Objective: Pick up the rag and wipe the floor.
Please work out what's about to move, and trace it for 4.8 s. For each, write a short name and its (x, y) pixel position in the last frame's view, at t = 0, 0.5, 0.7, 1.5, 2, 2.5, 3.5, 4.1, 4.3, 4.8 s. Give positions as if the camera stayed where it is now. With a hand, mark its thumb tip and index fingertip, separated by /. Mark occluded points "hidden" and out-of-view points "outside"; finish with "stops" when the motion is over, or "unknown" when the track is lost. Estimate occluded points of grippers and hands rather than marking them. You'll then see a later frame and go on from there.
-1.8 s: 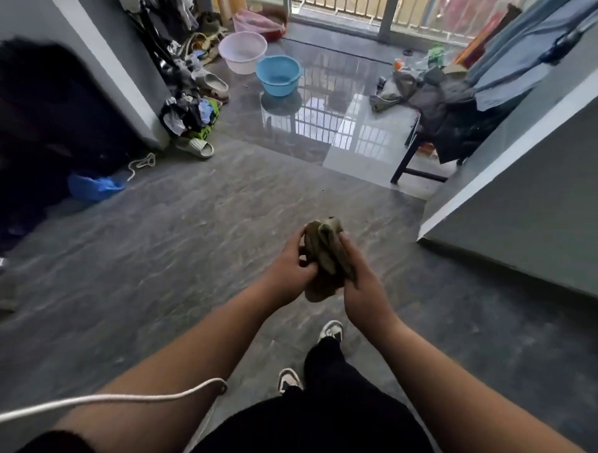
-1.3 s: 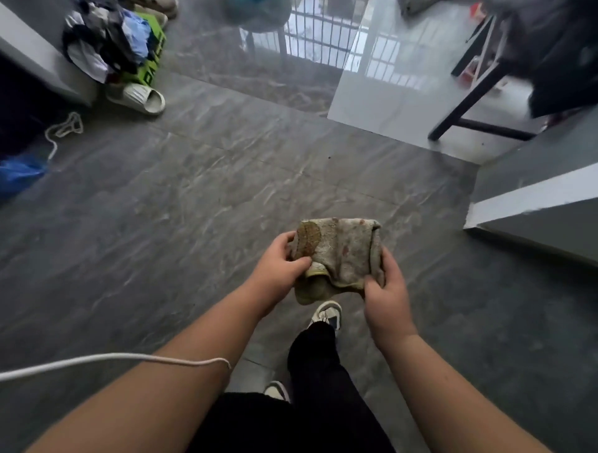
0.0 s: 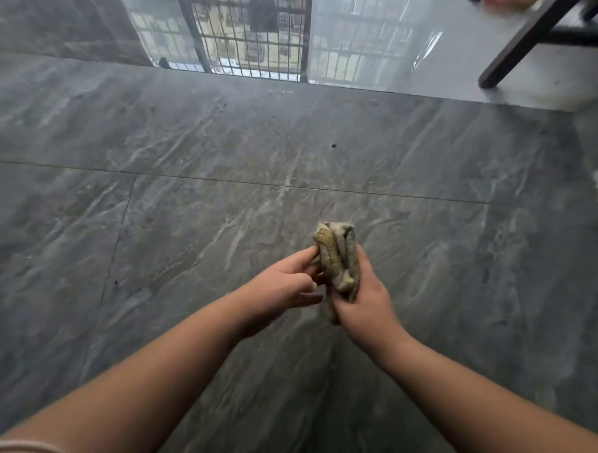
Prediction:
stained yellow-green rag: (337, 263) (397, 216) (377, 219) (334, 179) (297, 194) (371, 181) (253, 214) (280, 217) (295, 216) (361, 224)
left hand: (317, 295)/(343, 251) (248, 215)/(250, 185) (263, 181)/(270, 152) (278, 171)/(278, 144) (279, 171)/(279, 145) (277, 173)/(275, 147) (181, 238)/(178, 210) (183, 237)/(176, 207) (184, 236)/(175, 207) (197, 237)/(186, 208)
right hand: (327, 287)/(345, 236) (394, 236)/(413, 203) (365, 240)/(386, 209) (324, 193)/(336, 163) (296, 214)/(293, 179) (369, 199)/(375, 169) (255, 235)/(249, 197) (286, 238)/(285, 201) (285, 237)/(298, 200) (363, 243)/(371, 207)

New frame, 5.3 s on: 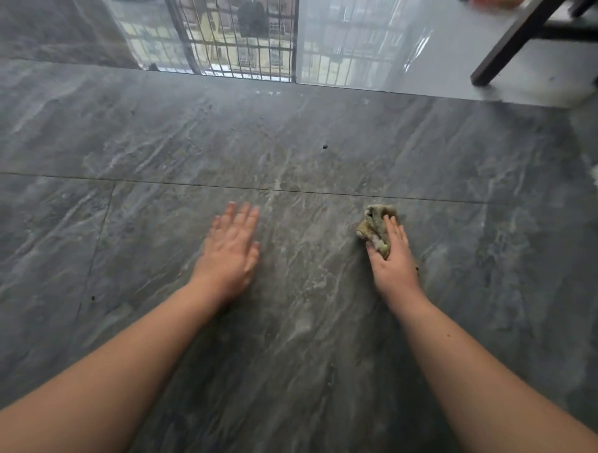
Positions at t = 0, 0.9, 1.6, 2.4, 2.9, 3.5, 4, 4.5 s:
stained yellow-green rag: (378, 233) (329, 251) (307, 271) (317, 269) (310, 262) (431, 264) (373, 256) (313, 251)
left hand: (256, 243)/(251, 207) (297, 235)/(309, 231) (299, 263)/(290, 260) (289, 226)/(286, 187) (256, 249)/(253, 218) (319, 239)/(317, 207) (235, 227)/(235, 196) (203, 225)/(203, 193)
right hand: (368, 240)/(386, 216) (395, 256)/(384, 238) (303, 292)/(304, 280) (353, 271)/(366, 234) (281, 270)/(280, 232) (417, 247)/(433, 221) (350, 241)/(369, 213) (290, 238)/(310, 208)

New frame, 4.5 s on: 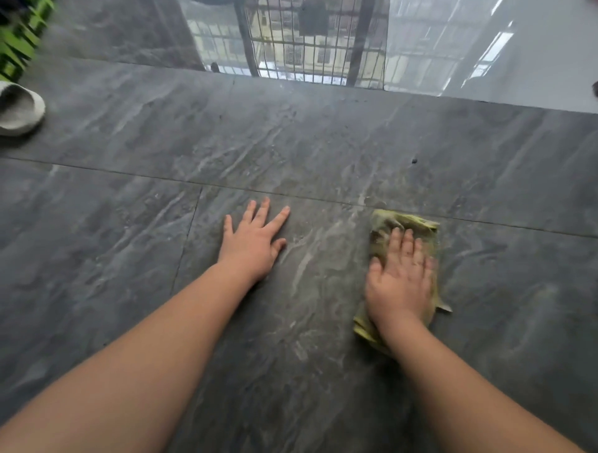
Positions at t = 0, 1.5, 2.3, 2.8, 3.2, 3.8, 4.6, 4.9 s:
stained yellow-green rag: (400, 276) (348, 311) (494, 316) (513, 316) (521, 316) outside outside (466, 312)
left hand: (284, 237)/(286, 204) (280, 237)/(282, 205) (378, 315)/(380, 272) (377, 320)/(376, 277) (449, 306)/(452, 250) (453, 306)/(452, 249) (451, 305)/(449, 252) (407, 299)/(412, 256)
right hand: (376, 260)/(399, 229) (332, 322)/(332, 275) (484, 300)/(503, 266) (500, 305)/(516, 269) (508, 304)/(531, 272) (592, 294)/outside (597, 326)/outside (449, 311)/(462, 274)

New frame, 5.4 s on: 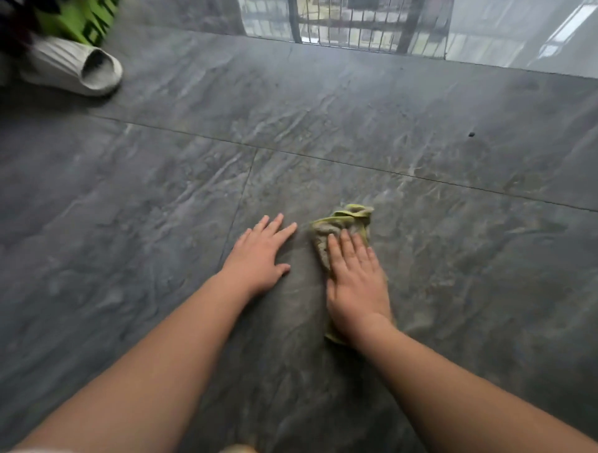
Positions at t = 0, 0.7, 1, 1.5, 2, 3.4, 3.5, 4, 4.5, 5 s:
stained yellow-green rag: (344, 266) (319, 298) (422, 305) (444, 346) (334, 288) (436, 273) (437, 272) (423, 281) (464, 301) hidden
left hand: (289, 264)/(294, 219) (285, 291)/(289, 245) (315, 290)/(319, 241) (360, 293)/(375, 250) (280, 296)/(284, 249) (441, 265)/(436, 244) (434, 260)/(433, 243) (408, 241)/(404, 229) (451, 292)/(436, 263) unknown
right hand: (331, 278)/(335, 237) (310, 313)/(305, 274) (428, 318)/(426, 275) (424, 359)/(440, 316) (338, 298)/(329, 260) (456, 285)/(464, 239) (463, 270)/(477, 242) (444, 298)/(409, 286) (485, 292)/(468, 272) unknown

